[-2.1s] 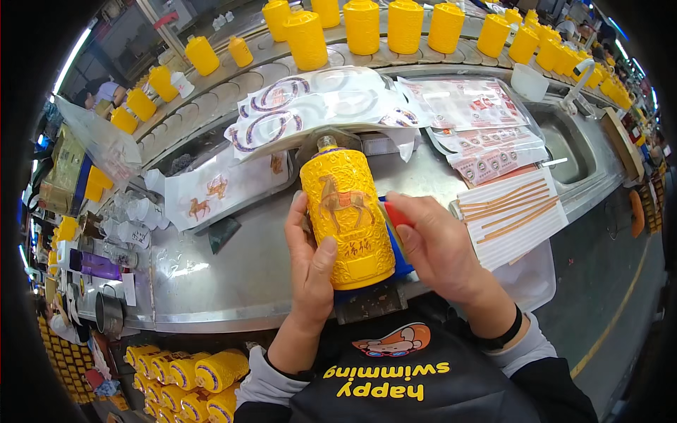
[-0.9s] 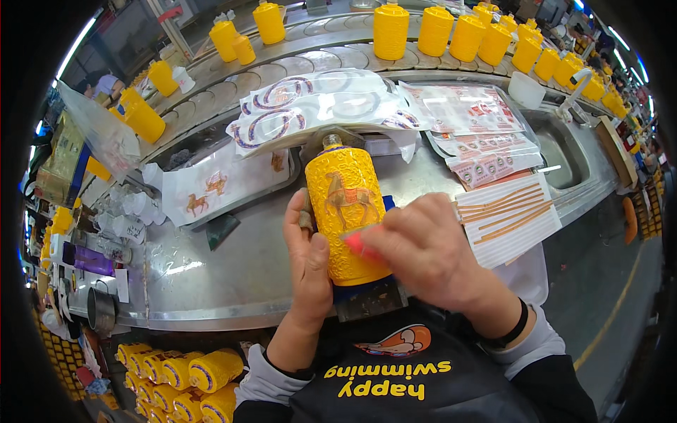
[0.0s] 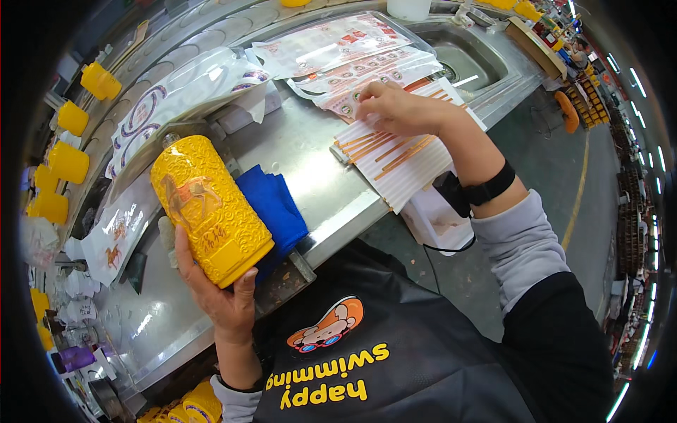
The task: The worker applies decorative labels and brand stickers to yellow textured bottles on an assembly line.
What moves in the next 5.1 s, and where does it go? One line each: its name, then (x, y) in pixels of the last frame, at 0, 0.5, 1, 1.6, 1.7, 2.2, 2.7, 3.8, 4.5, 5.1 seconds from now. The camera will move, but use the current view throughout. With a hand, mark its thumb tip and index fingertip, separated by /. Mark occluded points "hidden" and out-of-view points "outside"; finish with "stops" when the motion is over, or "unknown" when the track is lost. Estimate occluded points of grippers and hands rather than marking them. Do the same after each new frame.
yellow textured bottle: (209, 209) (209, 208) (209, 207) (198, 211) (199, 212) (209, 209) (194, 214) (201, 211) stops
red scraper: hidden hidden hidden (276, 205) (275, 208) (270, 217) (265, 226) hidden hidden hidden
thin gold decal strip: (365, 135) (356, 130) (355, 129) (254, 261) (255, 263) (266, 255) (251, 274) (258, 263) (264, 255) (262, 258)
right hand: (380, 125)/(360, 120) (366, 120)/(365, 116) (367, 122)/(372, 118) (288, 258)/(282, 250) (286, 259)/(283, 253) (294, 254)/(288, 244) (279, 277)/(276, 269) (279, 262)/(282, 246) (287, 246)/(293, 235) (284, 246)/(290, 235)

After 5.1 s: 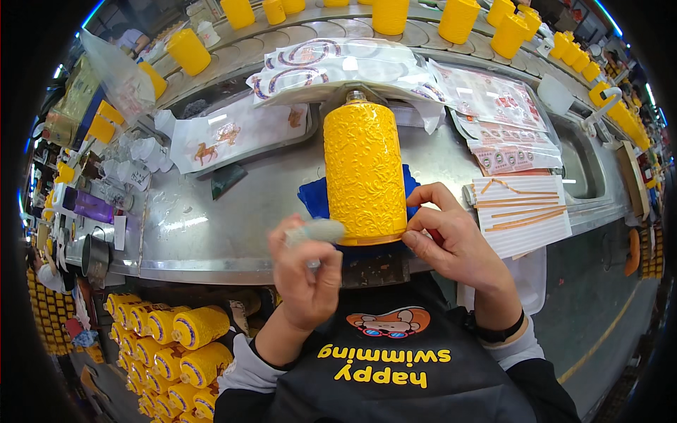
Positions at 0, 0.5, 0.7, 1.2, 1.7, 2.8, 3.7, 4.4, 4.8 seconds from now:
red scraper: hidden hidden hidden hidden hidden (436, 226) (466, 231) (464, 231) (461, 228)
thin gold decal strip: (379, 240) (403, 239) (401, 242) (392, 239) (389, 239) (386, 241) (413, 236) stops
left hand: (336, 251)/(323, 237) (360, 261)/(365, 264) (356, 262)/(359, 256) (361, 238)/(334, 205) (358, 239)/(330, 201) (354, 265)/(359, 262) (361, 262)/(377, 267) stops
right hand: (407, 241)/(414, 236) (435, 244)/(436, 242) (433, 242)/(435, 241) (427, 239)/(430, 236) (427, 231)/(425, 233) (407, 240)/(423, 231) (443, 242)/(447, 238) (440, 240)/(445, 241) (438, 236)/(441, 236)

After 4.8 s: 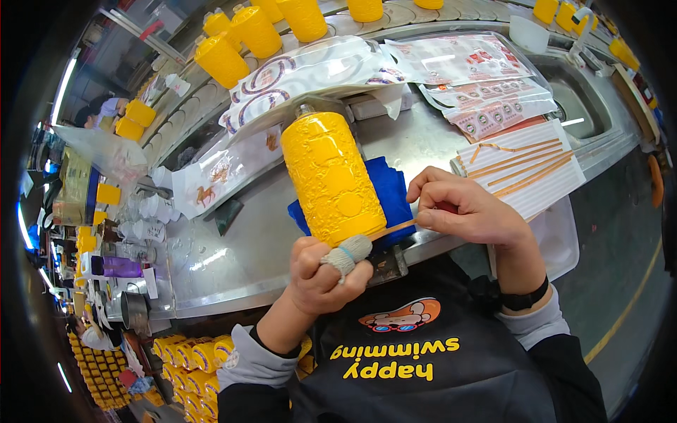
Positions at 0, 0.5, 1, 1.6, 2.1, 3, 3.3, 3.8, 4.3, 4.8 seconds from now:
red scraper: (446, 208) (437, 209) (438, 209) (428, 212) (421, 213) (422, 218) hidden hidden hidden (412, 212)
thin gold decal strip: (392, 228) (380, 234) (385, 232) (380, 234) (369, 237) (380, 236) (375, 237) (380, 231) stops
left hand: (354, 266)/(365, 270) (347, 266)/(357, 272) (349, 263)/(357, 269) (353, 265)/(361, 268) (347, 267)/(351, 265) (358, 262)/(367, 270) (353, 262)/(360, 271) (357, 262)/(374, 266) (355, 259)/(371, 265) (357, 261)/(367, 264)
right hand: (421, 224)/(427, 222) (413, 226)/(421, 226) (412, 226)/(421, 227) (404, 229)/(413, 230) (395, 231)/(405, 229) (395, 237)/(407, 232) (390, 236)/(400, 230) (389, 233)/(399, 226) (389, 235)/(398, 228) (394, 236)/(390, 202)

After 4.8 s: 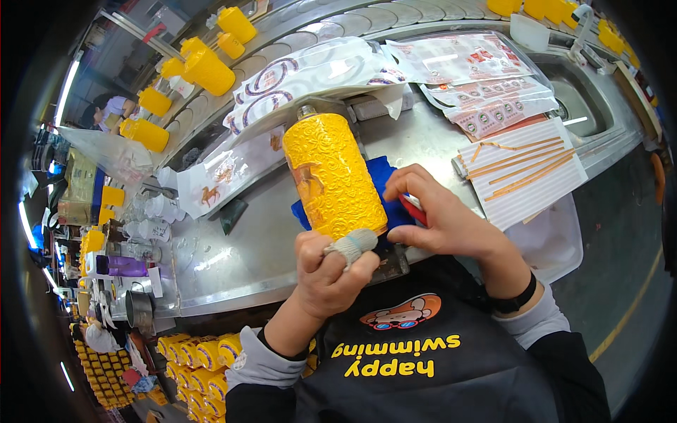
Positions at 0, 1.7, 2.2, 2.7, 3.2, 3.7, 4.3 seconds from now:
red scraper: (413, 210) hidden (403, 224) (404, 223) (403, 222) (390, 248) (367, 252)
thin gold decal strip: (380, 231) (367, 239) (368, 238) (366, 238) (360, 239) (354, 240) (350, 243)
left hand: (359, 259)/(368, 262) (346, 262)/(352, 251) (341, 264)/(352, 255) (338, 264)/(344, 258) (327, 267)/(331, 261) (337, 256)/(326, 232) (352, 234)/(326, 199)

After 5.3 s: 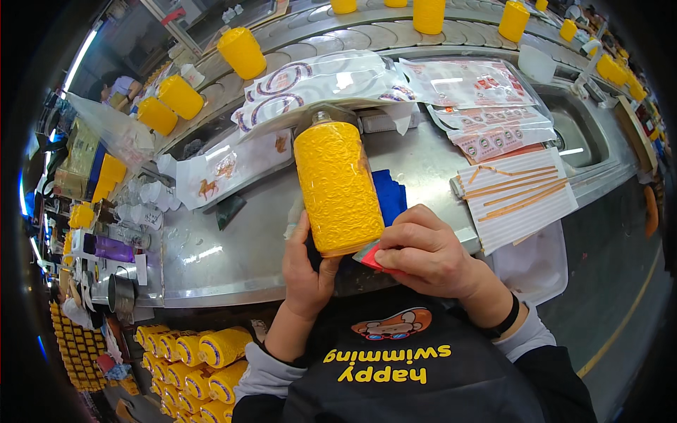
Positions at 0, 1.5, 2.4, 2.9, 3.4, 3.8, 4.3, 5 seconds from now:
yellow textured bottle: (337, 187) (344, 179) (338, 186) (342, 199) (345, 215) (345, 214) (346, 189) (345, 186)
red scraper: (373, 257) (388, 251) hidden hidden hidden hidden hidden (373, 140)
thin gold decal strip: (344, 251) hidden (354, 250) hidden hidden hidden (365, 256) (362, 251)
red Chinese character decal: hidden hidden hidden (487, 88) (456, 79) (452, 80) (420, 79) (345, 172)
left hand: (347, 252)/(312, 212) (364, 244)/(370, 215) (353, 250)/(312, 206) (343, 265)/(305, 221) (347, 274)/(310, 230) (349, 275)/(310, 229) (363, 254)/(313, 206) (343, 191)/(310, 156)
right hand: (391, 269)/(383, 255) (397, 259)/(396, 250) (488, 168)/(476, 153) (507, 93)/(489, 91) (450, 76)/(443, 69) (446, 79)/(446, 73) (430, 74)/(436, 71) (347, 148)/(357, 144)

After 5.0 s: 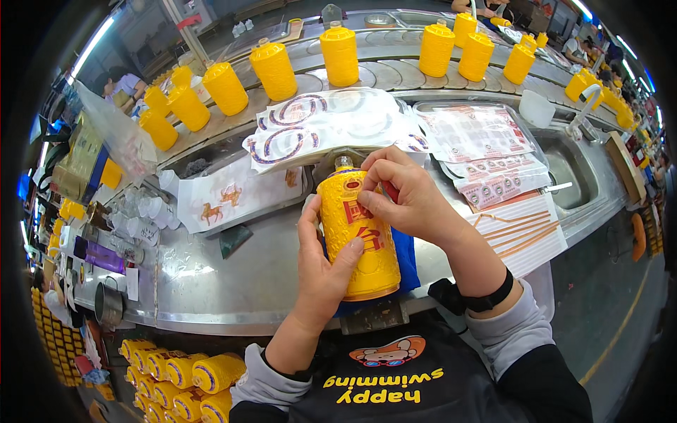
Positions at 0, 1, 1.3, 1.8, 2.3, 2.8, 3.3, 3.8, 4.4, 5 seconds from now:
red scraper: (390, 191) (408, 213) (409, 215) (431, 231) (412, 245) (415, 235) (416, 221) (418, 208) (416, 228) (413, 200)
left hand: (358, 239)/(324, 200) (355, 237)/(320, 195) (356, 237)/(320, 196) (355, 239)/(319, 197) (354, 244)/(315, 199) (360, 239)/(349, 233) (355, 230)/(350, 236) (343, 248)/(344, 243) (343, 243)/(326, 217) (341, 237)/(318, 207)
right hand: (365, 198)/(374, 194) (378, 218)/(391, 210) (381, 224)/(390, 208) (420, 225)/(417, 211) (390, 232)/(390, 228) (398, 220)/(396, 214) (379, 230)/(371, 214) (407, 234)/(398, 224) (407, 249)/(387, 233) (405, 226)/(391, 198)

